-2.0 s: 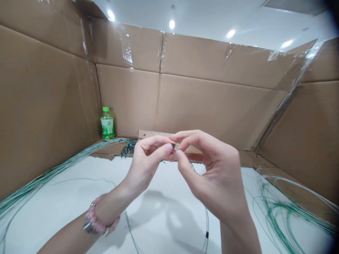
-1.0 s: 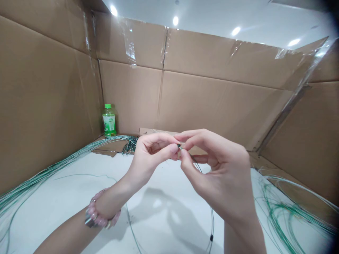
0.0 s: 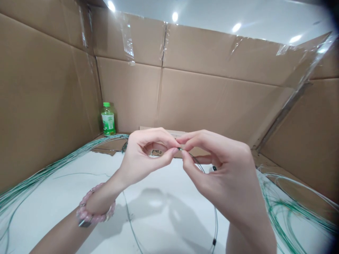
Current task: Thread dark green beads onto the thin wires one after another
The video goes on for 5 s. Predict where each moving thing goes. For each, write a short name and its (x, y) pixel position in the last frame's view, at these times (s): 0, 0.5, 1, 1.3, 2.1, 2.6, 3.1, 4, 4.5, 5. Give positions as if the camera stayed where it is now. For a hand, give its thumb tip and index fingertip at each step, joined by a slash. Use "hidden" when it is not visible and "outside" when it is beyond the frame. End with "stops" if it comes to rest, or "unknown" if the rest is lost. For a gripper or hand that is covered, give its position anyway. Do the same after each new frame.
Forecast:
green and white wire pair with beads: (215, 241) (209, 235) (200, 221) (199, 222) (199, 229) (195, 219) (195, 211) (218, 228) (246, 233) (223, 230)
dark green bead: (179, 149) (180, 146) (178, 142) (180, 142) (180, 145) hidden hidden hidden hidden hidden
left hand: (177, 150)/(183, 151) (179, 147)/(185, 148) (178, 142)/(182, 142) (179, 143)/(182, 143) (178, 148)/(183, 148) (175, 144)/(176, 148) (178, 142)/(178, 144) unknown
right hand: (187, 156)/(181, 160) (185, 149)/(180, 155) (186, 148)/(181, 151) (185, 149)/(181, 155) (186, 151)/(185, 149) (181, 146)/(177, 150) (183, 143)/(178, 150) (208, 138)/(212, 147) (223, 138)/(228, 148) (209, 140)/(211, 146)

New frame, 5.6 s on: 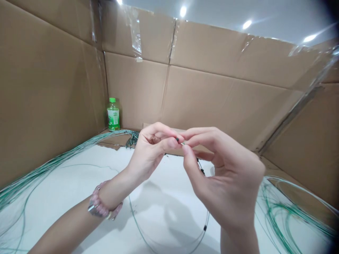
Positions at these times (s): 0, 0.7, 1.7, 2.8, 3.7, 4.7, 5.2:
green and white wire pair with beads: (205, 228) (203, 227) (198, 217) (196, 221) (198, 229) (235, 234) (273, 228)
left hand: (179, 138)/(177, 137) (182, 139)/(178, 137) (183, 135)/(180, 135) (180, 136)/(185, 136) (179, 141)/(189, 143) unknown
right hand: (184, 152)/(182, 153) (185, 147)/(180, 147) (187, 142)/(181, 143) (185, 145)/(181, 143) (190, 144)/(186, 146) (217, 136)/(220, 144) (234, 136)/(250, 152)

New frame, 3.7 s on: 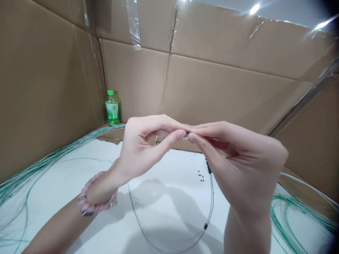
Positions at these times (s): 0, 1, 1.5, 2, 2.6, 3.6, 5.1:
green and white wire pair with beads: (206, 226) (246, 232) (292, 227) (245, 219) (230, 220) (224, 211) (214, 222)
right hand: (195, 136)/(191, 138) (225, 128)/(229, 135) (246, 127)/(266, 144) (222, 129)/(224, 137) (198, 138)/(198, 139) (207, 133)/(204, 145) (201, 132)/(200, 146)

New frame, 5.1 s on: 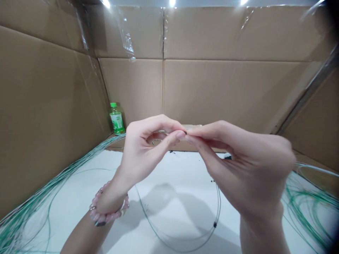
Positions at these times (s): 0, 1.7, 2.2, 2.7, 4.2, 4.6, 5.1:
green and white wire pair with beads: (215, 225) (247, 234) (283, 227) (235, 224) (209, 233) (205, 225) (204, 224)
right hand: (195, 133)/(196, 148) (213, 131)/(217, 138) (230, 123)/(235, 137) (208, 126)/(209, 135) (193, 150)/(187, 155) (191, 153)/(188, 158) (191, 154)/(186, 157)

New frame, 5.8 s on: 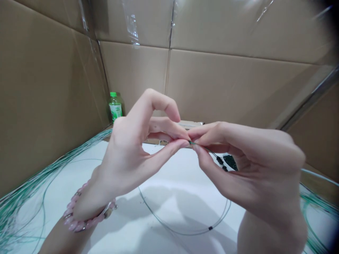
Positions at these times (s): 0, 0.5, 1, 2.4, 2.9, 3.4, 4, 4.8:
green and white wire pair with beads: (210, 228) (207, 225) (206, 234) (208, 233) (209, 232) (206, 224) (201, 216) (200, 222)
dark green bead: (191, 142) (190, 141) (190, 138) (191, 140) (188, 145) (188, 144) (183, 121) (183, 121)
left hand: (187, 145)/(184, 122) (190, 142)/(193, 128) (183, 145)/(200, 137) (184, 141)/(191, 116) (183, 144)/(203, 126) (186, 144)/(197, 122) (188, 124)/(172, 105) (184, 125)/(164, 111)
right hand: (199, 151)/(198, 157) (197, 147)/(195, 150) (196, 141)/(195, 141) (199, 148)/(198, 153) (200, 147)/(193, 154) (198, 148)/(195, 155) (191, 122)/(192, 129) (196, 129)/(189, 135)

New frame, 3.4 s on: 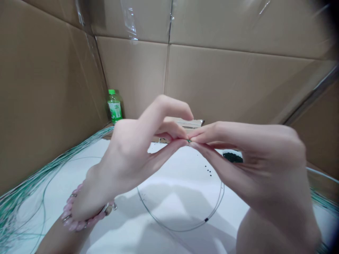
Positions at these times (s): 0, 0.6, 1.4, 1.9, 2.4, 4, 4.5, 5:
green and white wire pair with beads: (206, 220) (201, 213) (200, 218) (200, 216) (198, 220) (213, 230) hidden (246, 222)
dark green bead: (188, 140) (183, 117) (183, 117) (183, 119) (182, 122) hidden hidden hidden
left hand: (186, 140)/(197, 117) (187, 120)/(171, 100) (184, 121)/(163, 106) (183, 125)/(168, 107) (190, 126)/(171, 109) (198, 115)/(182, 107) unknown
right hand: (198, 144)/(195, 151) (191, 118)/(192, 125) (196, 125)/(189, 131) (196, 124)/(188, 129) (187, 126)/(185, 128) (203, 120)/(205, 128) unknown

